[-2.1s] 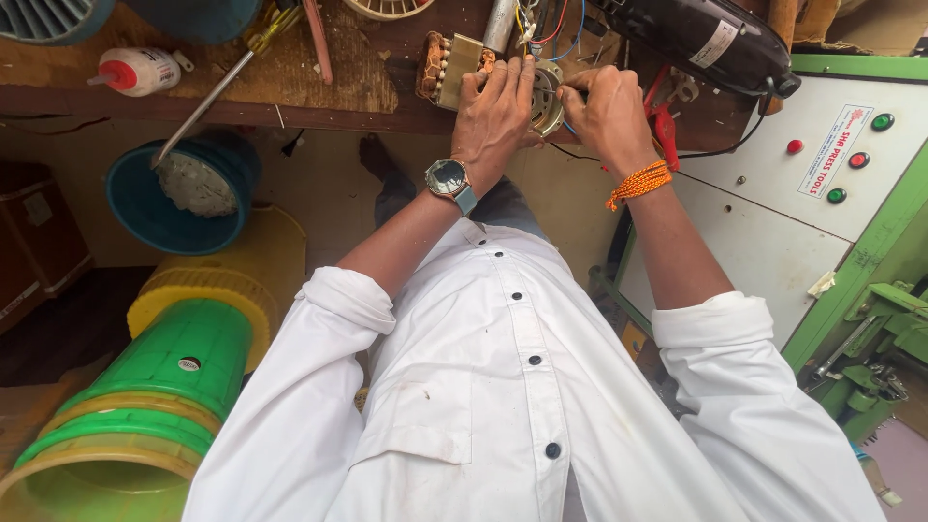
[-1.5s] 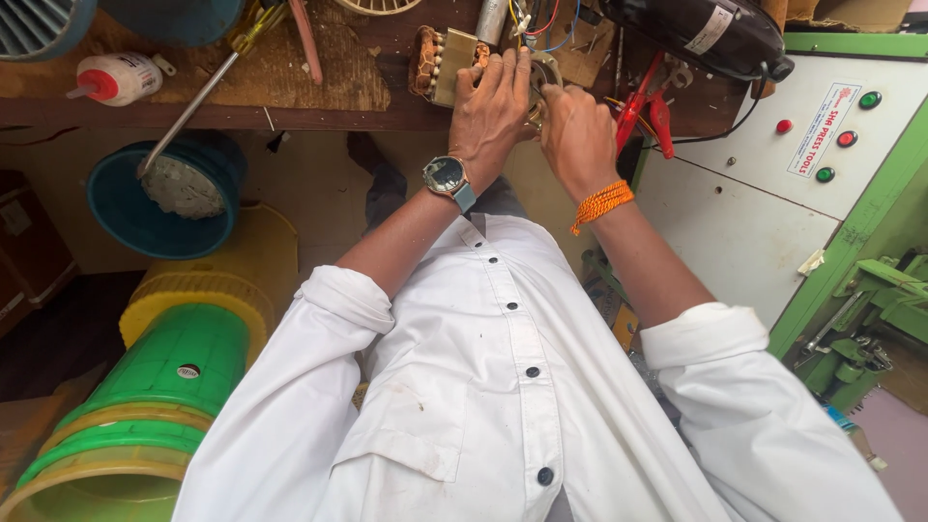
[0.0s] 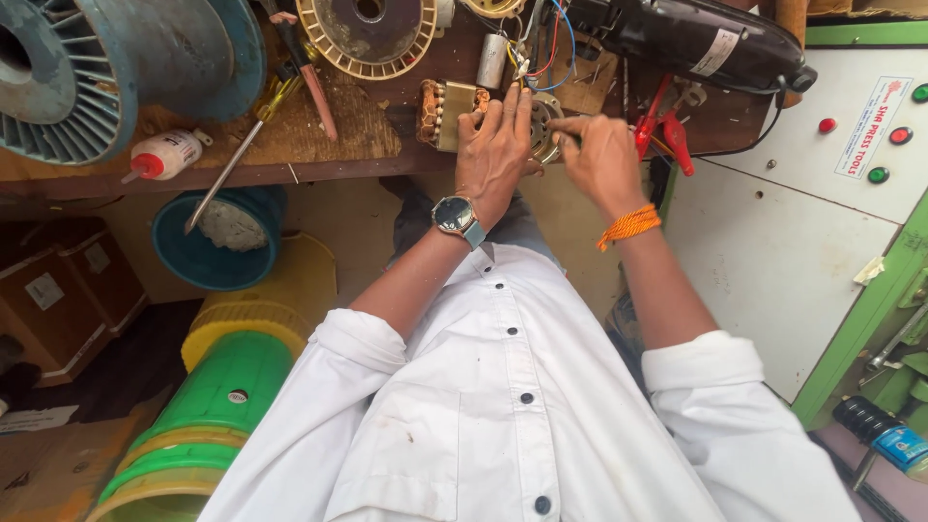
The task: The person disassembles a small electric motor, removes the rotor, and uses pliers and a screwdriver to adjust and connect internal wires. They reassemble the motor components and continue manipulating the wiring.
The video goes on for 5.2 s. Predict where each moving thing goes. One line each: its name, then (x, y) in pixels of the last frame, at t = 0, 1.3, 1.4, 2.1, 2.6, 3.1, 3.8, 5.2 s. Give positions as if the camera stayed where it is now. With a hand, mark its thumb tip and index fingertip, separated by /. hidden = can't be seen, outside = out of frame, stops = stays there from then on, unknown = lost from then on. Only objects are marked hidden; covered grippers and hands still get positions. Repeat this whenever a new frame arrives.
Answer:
small green-handled screwdriver: (568, 136) hidden hidden (559, 150) (562, 156) (567, 133) (574, 100) hidden
round metal motor end cover: (539, 128) (542, 126) (544, 126) (534, 119) (536, 121) (549, 108) (529, 125) (546, 95)
left hand: (534, 176)/(522, 87) (516, 141)/(523, 93) (520, 140)/(525, 92) (530, 165)/(516, 79) (534, 170)/(521, 80) (537, 128)/(529, 63) (516, 146)/(491, 129) (590, 101)/(505, 104)
right hand: (562, 137)/(555, 123) (544, 147)/(542, 140) (545, 160)/(540, 136) (564, 146)/(561, 135) (557, 158)/(560, 141) (560, 117)/(570, 106) (561, 113)/(557, 100) (550, 88)/(558, 92)

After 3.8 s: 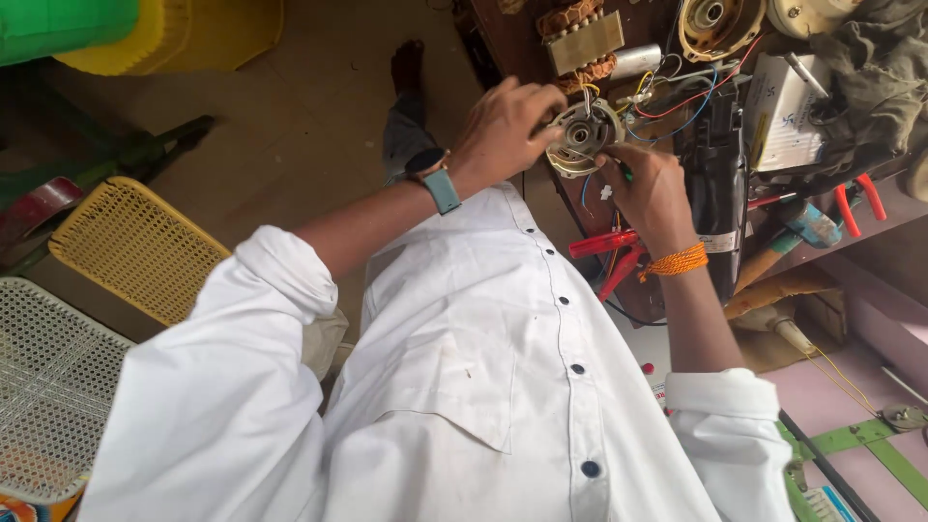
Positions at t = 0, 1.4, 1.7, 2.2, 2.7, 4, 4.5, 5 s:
small green-handled screwdriver: (618, 164) hidden (643, 137) (614, 188) (615, 190) (623, 197) (636, 147) (645, 171)
round metal motor end cover: (583, 136) (609, 138) (607, 146) (606, 140) (607, 138) (615, 148) (610, 152) (618, 154)
left hand: (558, 137)/(562, 103) (616, 181)/(589, 103) (613, 191)/(596, 110) (609, 187)/(588, 111) (614, 185)/(586, 112) (606, 193)/(598, 121) (608, 193)/(601, 118) (619, 194)/(608, 118)
right hand: (603, 159)/(608, 151) (622, 135)/(619, 146) (626, 142)/(626, 134) (611, 184)/(608, 165) (611, 183)/(609, 171) (622, 191)/(616, 176) (622, 148)/(622, 144) (631, 159)/(626, 155)

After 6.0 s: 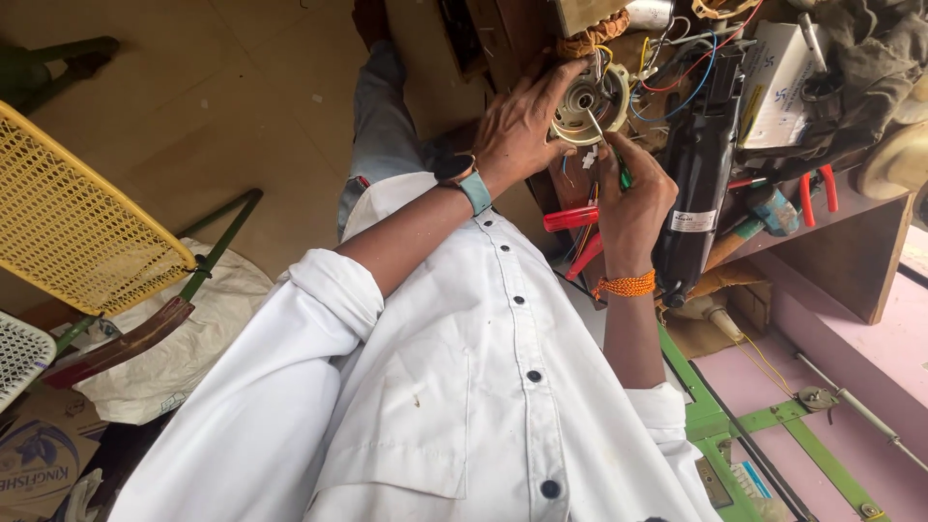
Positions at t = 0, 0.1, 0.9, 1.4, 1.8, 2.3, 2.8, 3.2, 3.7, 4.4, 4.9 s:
small green-handled screwdriver: (613, 157) (615, 143) (633, 143) (606, 126) (603, 114) (612, 67) (603, 130) (612, 130) (614, 138) (600, 135) (577, 134)
round metal motor end cover: (587, 103) (588, 101) (601, 100) (583, 96) (578, 96) (579, 100) (578, 99) (580, 96) (578, 98) (564, 99) (560, 97)
left hand: (577, 152)/(583, 59) (581, 151)/(584, 57) (594, 145)/(598, 50) (570, 146)/(578, 45) (563, 145)/(574, 45) (565, 149)/(575, 53) (565, 147)/(572, 52) (565, 147)/(578, 49) (565, 148)/(574, 51) (549, 152)/(563, 52) (535, 148)/(564, 51)
right hand: (607, 146)/(613, 129) (609, 139)/(617, 120) (629, 134)/(622, 112) (601, 126)/(611, 115) (597, 113)/(604, 103) (601, 81)/(608, 64) (595, 130)/(600, 124) (608, 137)/(615, 119) (617, 141)/(616, 121) (604, 125)/(613, 131) (586, 117)/(601, 140)

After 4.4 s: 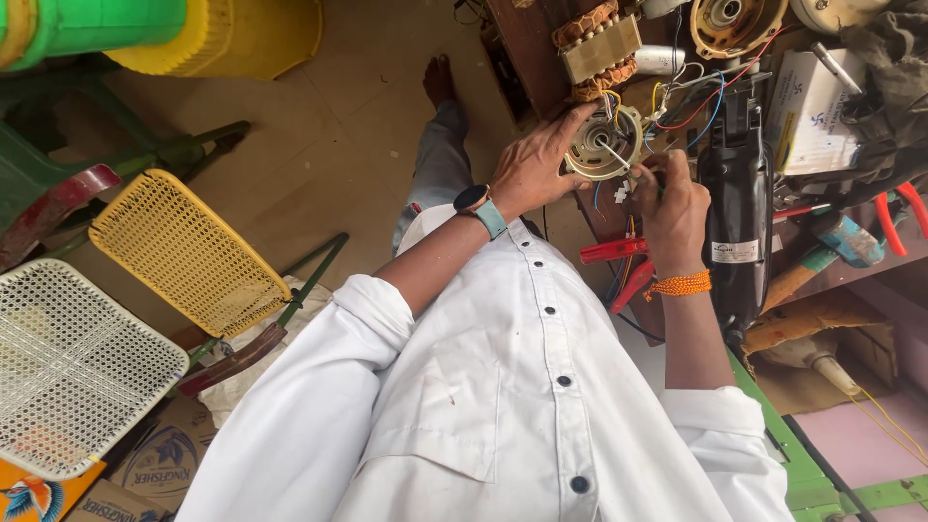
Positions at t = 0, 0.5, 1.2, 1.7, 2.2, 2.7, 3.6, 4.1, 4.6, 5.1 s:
small green-handled screwdriver: (638, 171) (620, 171) (646, 167) (629, 176) (602, 170) (598, 185) (591, 200) (586, 194) (627, 188) (590, 187)
round metal motor end cover: (602, 141) (597, 139) (601, 124) (604, 131) (596, 145) (598, 159) (585, 173) (589, 176) (593, 169) (592, 169)
left hand: (591, 189)/(596, 100) (578, 186)/(596, 99) (594, 171)/(596, 78) (599, 178)/(588, 94) (586, 184)/(591, 102) (593, 197)/(597, 127) (567, 210)/(578, 143) (565, 211)/(583, 148) (579, 215)/(592, 141) (580, 201)/(592, 137)
right hand: (641, 162)/(652, 167) (628, 155)/(646, 175) (627, 172)/(651, 158) (626, 183)/(631, 174) (589, 187)/(609, 165) (596, 190)/(612, 181) (588, 201)/(600, 188) (566, 215)/(598, 191) (625, 192)/(623, 179) (586, 196)/(605, 180)

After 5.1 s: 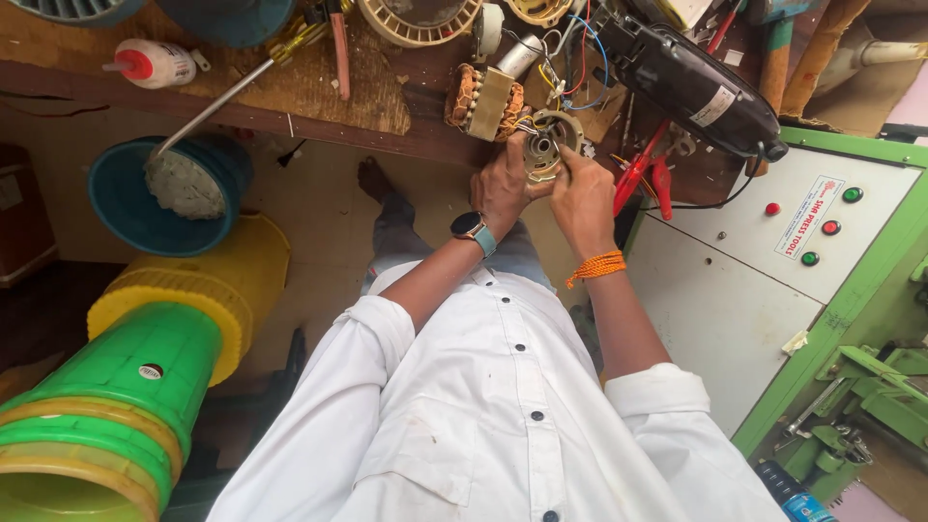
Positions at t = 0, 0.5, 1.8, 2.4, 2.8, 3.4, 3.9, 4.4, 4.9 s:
small green-handled screwdriver: (560, 160) (558, 156) (564, 167) (554, 159) (580, 131) (610, 151) (576, 123) stops
round metal motor end cover: (547, 145) (553, 150) (541, 147) (540, 149) (542, 144) (532, 135) (510, 126) stops
left hand: (562, 172)/(524, 127) (568, 184)/(531, 131) (560, 182)/(521, 115) (551, 184)/(519, 121) (560, 178)/(520, 118) (554, 170)/(507, 106) (533, 159)/(483, 98) (529, 156)/(469, 98) (532, 151)/(474, 97)
right hand: (563, 167)/(564, 143) (566, 182)/(566, 157) (563, 170)/(565, 164) (552, 180)/(555, 158) (578, 137)/(567, 123) (599, 167)/(621, 136) (817, 19)/(815, 6) outside outside

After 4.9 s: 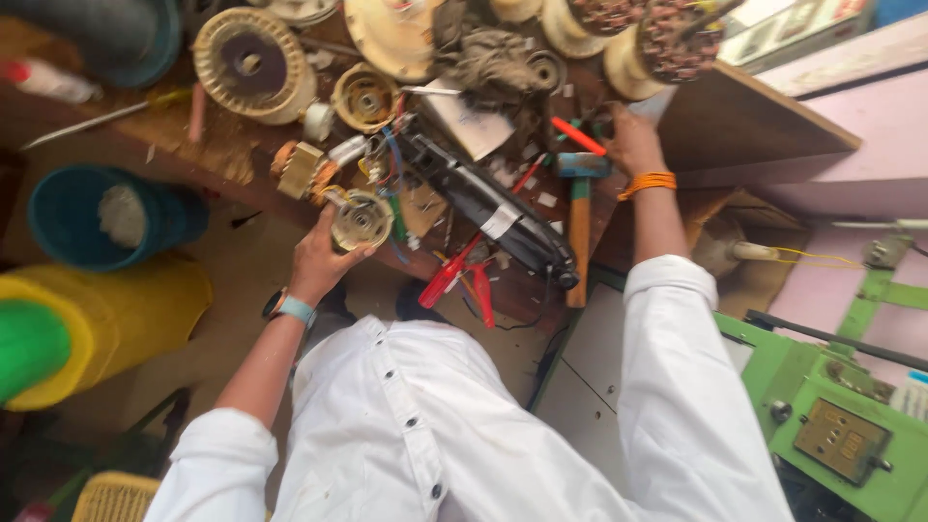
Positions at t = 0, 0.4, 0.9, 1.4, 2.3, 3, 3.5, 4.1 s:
teal-handled pliers: (606, 128) (647, 131) (690, 242) (417, 278) (430, 274) (429, 274) (440, 274) (425, 286)
round metal motor end cover: (360, 220) (374, 215) (385, 220) (394, 230) (404, 234) stops
left hand: (380, 245)/(339, 190) (396, 244)/(348, 181) (408, 257)/(362, 193) (414, 267)/(374, 205) (419, 273)/(387, 210) (425, 280)/(391, 217) (420, 278)/(386, 220) (416, 277)/(386, 218)
right hand: (597, 131)/(601, 96) (637, 149)/(639, 124) (673, 271)/(709, 228) (426, 321)/(412, 270) (436, 292)/(419, 271) (439, 290)/(422, 273) (434, 265)/(431, 278) (417, 286)/(427, 279)

